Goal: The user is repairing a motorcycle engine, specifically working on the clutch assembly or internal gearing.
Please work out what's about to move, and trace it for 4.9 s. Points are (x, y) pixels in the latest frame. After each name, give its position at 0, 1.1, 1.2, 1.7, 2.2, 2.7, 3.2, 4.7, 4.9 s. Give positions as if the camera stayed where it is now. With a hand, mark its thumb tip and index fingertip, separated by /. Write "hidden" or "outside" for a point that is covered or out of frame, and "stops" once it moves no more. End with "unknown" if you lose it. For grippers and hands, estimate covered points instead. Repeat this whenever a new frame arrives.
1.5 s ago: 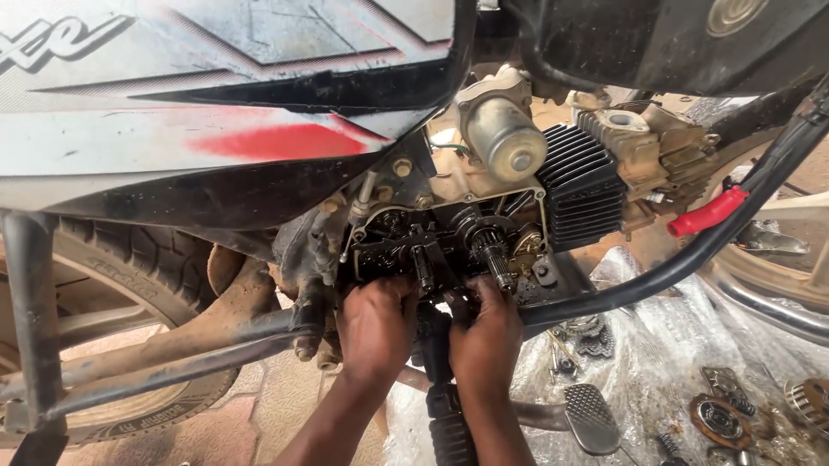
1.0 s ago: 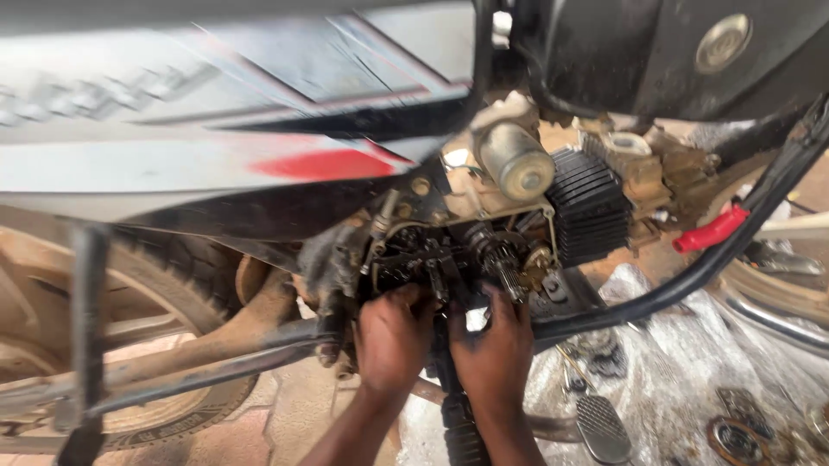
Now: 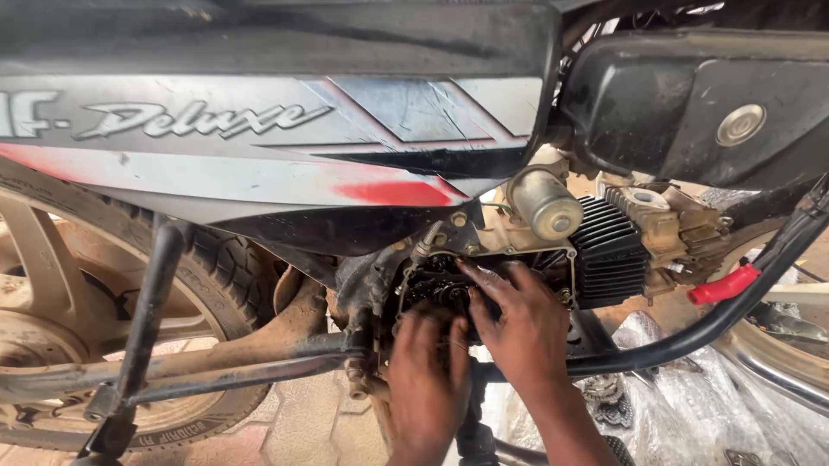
dark metal gear shift lever assembly: (461, 293) (462, 284) (460, 285) (461, 288) (490, 289) (501, 288) (497, 288) (494, 270) (468, 267)
left hand: (445, 322)/(429, 302) (444, 302)/(427, 285) (442, 306)/(429, 286) (442, 301)/(431, 286) (440, 292)/(432, 288) (446, 306)/(442, 285) (450, 306)/(446, 282) (434, 304)/(433, 272) (434, 311)/(434, 272)
right hand: (473, 299)/(466, 261) (484, 303)/(467, 276) (483, 302)/(467, 276) (472, 294)/(479, 279) (507, 369)/(508, 363) (489, 333)/(503, 331) (484, 336)/(502, 324) (476, 320)/(489, 306) (479, 286)/(482, 262)

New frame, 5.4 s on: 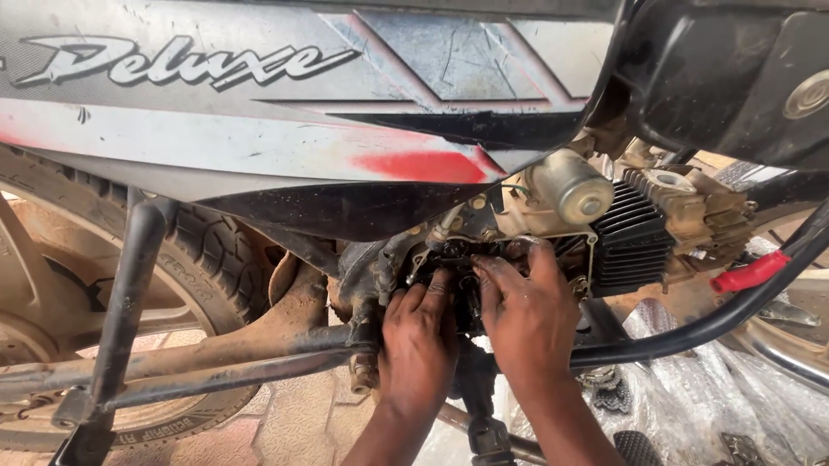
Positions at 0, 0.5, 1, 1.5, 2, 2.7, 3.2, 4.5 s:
dark metal gear shift lever assembly: (469, 267) (472, 265) (494, 272) (500, 266) (506, 278) (498, 265) (496, 270) (497, 251)
left hand: (441, 313)/(439, 270) (446, 309)/(443, 265) (450, 301)/(452, 271) (452, 318)/(466, 268) (466, 306)/(460, 265) (453, 305)/(446, 269) (451, 310)/(445, 265) (438, 296)/(441, 251)
right hand: (486, 279)/(488, 257) (489, 283)/(493, 258) (516, 346)/(520, 338) (493, 311)/(485, 318) (498, 312)/(487, 318) (490, 291)/(496, 257) (473, 309)/(481, 266) outside

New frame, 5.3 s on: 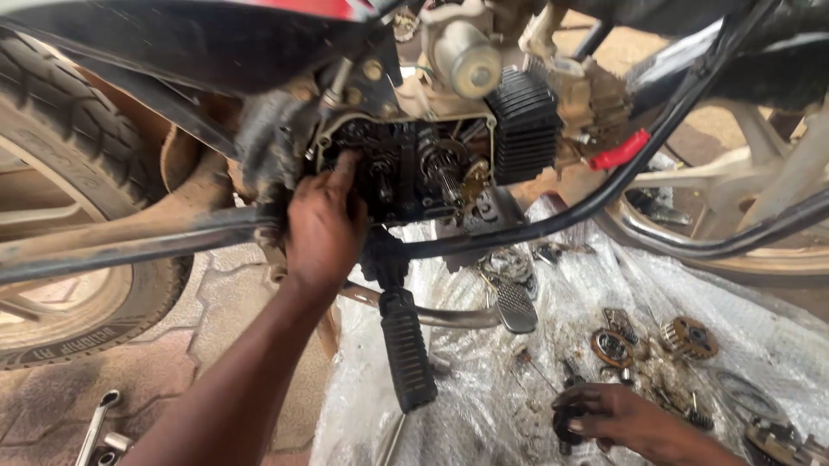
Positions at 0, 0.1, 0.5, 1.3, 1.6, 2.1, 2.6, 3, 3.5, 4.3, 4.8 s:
black round gear shift cam plate: (570, 423) (572, 417) (545, 406) (543, 400) (572, 409) (577, 446) (494, 318) (395, 162) (392, 160) (376, 158) (376, 157)
dark metal gear shift lever assembly: (407, 154) (406, 149) (407, 144) (408, 150) (406, 148) (415, 150) (422, 173) hidden hidden hidden hidden
left hand: (351, 199)/(347, 149) (350, 197)/(348, 144) (356, 200)/(352, 142) (354, 202)/(349, 147) (355, 202)/(349, 146) (360, 203)/(356, 148) (373, 222)/(367, 167) (366, 240)/(365, 180) (366, 249)/(367, 180) (365, 245)/(361, 180) (363, 244)/(361, 183)
right hand: (571, 425)/(562, 404) (577, 411)/(571, 393) (552, 391)/(542, 370) (549, 389)/(553, 370) (573, 404)/(579, 379) (574, 452)/(575, 439) (508, 250)/(510, 217) (401, 176)/(409, 160) (397, 175)/(410, 158) (386, 172)/(396, 157) (382, 166)/(390, 157)

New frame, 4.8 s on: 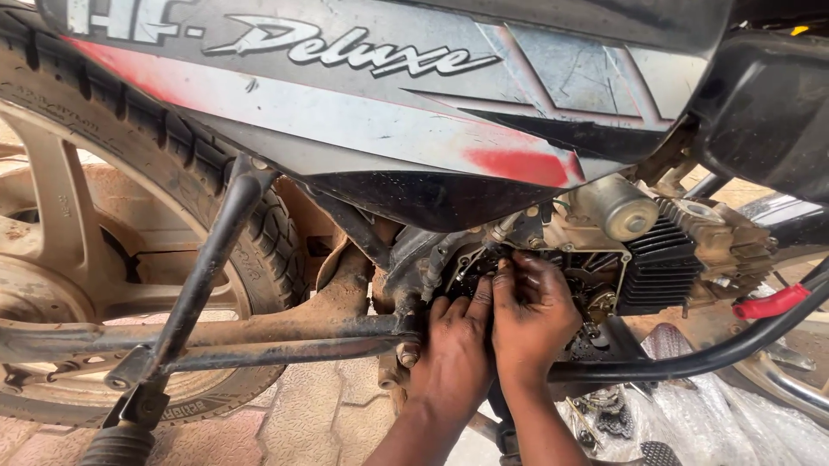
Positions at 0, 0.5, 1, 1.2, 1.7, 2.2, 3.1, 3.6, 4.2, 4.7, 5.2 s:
black round gear shift cam plate: (503, 258) (497, 261) (502, 270) (503, 269) (499, 274) (504, 271) (500, 261) (499, 262) (531, 319) (511, 333) (509, 323)
left hand: (481, 337)/(480, 277) (484, 342)/(480, 287) (493, 354)/(482, 307) (488, 358)/(480, 306) (482, 355)/(479, 315) (482, 354)/(471, 302) (485, 341)/(467, 271) (481, 344)/(457, 287) (500, 336)/(482, 289) (488, 337)/(496, 343) (488, 322)/(498, 329)
right hand: (507, 266)/(515, 258) (495, 265)/(507, 251) (485, 268)/(509, 256) (486, 269)/(506, 256) (481, 277)/(503, 261) (489, 275)/(505, 253) (489, 273)/(512, 262) (487, 275)/(514, 261) (541, 322)/(547, 305) (584, 354)/(580, 340) (533, 333)/(534, 331)

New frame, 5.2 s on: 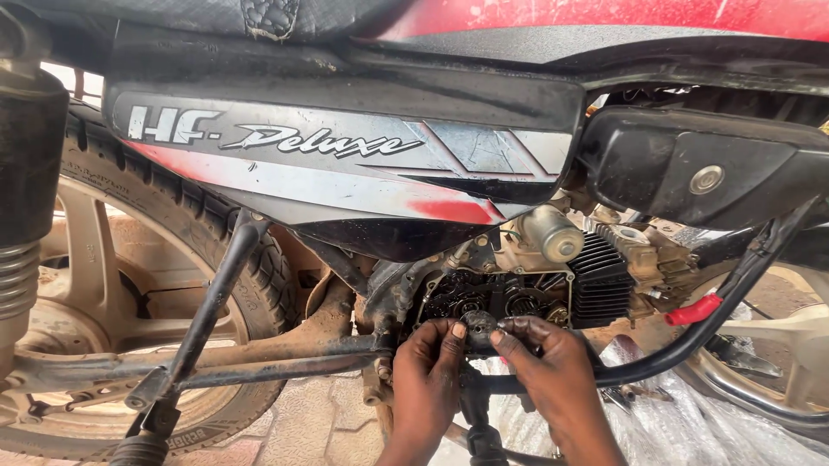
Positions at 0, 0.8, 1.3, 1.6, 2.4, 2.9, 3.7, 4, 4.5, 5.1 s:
black round gear shift cam plate: (477, 329) (477, 274) (470, 279) (472, 275) (474, 276) (471, 278) (470, 275) (470, 276) (464, 275) (520, 361)
left hand: (458, 328)/(468, 334) (457, 336)/(460, 289) (454, 348)/(458, 296) (457, 346)/(460, 294) (457, 346)/(458, 294) (461, 346)/(458, 292) (460, 342)/(457, 296) (458, 346)/(457, 294) (460, 347)/(448, 295) (459, 343)/(455, 302)
right hand: (497, 336)/(500, 335) (491, 280)/(496, 278) (480, 283)/(488, 279) (477, 281)/(485, 278) (478, 280)/(491, 274) (479, 279)/(497, 278) (472, 279)/(481, 274) (469, 280)/(481, 277) (467, 280)/(478, 277) (542, 336)/(536, 339)

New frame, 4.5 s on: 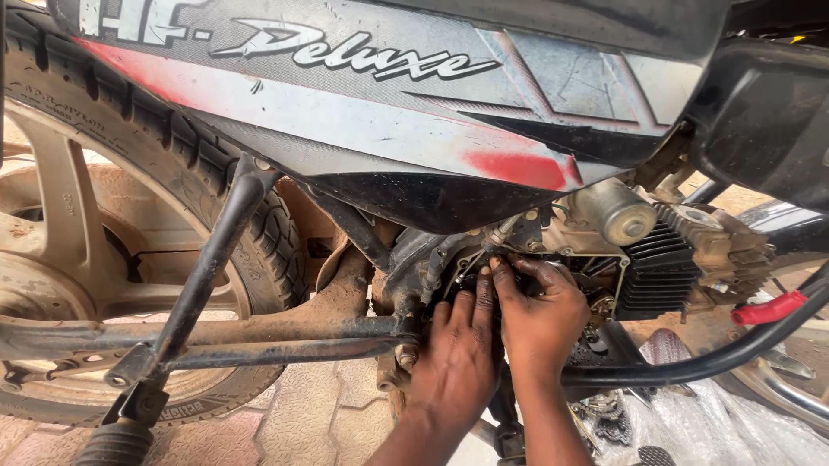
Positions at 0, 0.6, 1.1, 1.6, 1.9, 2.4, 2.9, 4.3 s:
black round gear shift cam plate: (499, 258) (559, 365) (544, 327) (529, 274) (508, 257) (501, 256) (497, 258) (496, 252)
left hand: (488, 343)/(478, 281) (487, 338)/(483, 288) (498, 339)/(489, 274) (496, 337)/(486, 281) (490, 336)/(486, 276) (484, 339)/(486, 278) (485, 338)/(482, 310) (486, 329)/(479, 262)
right hand: (502, 265)/(516, 261) (590, 337)/(582, 340) (564, 353)/(554, 302) (525, 286)/(538, 270) (511, 269)/(518, 261) (501, 267)/(510, 263) (497, 267)/(508, 251) (498, 265)/(505, 256)

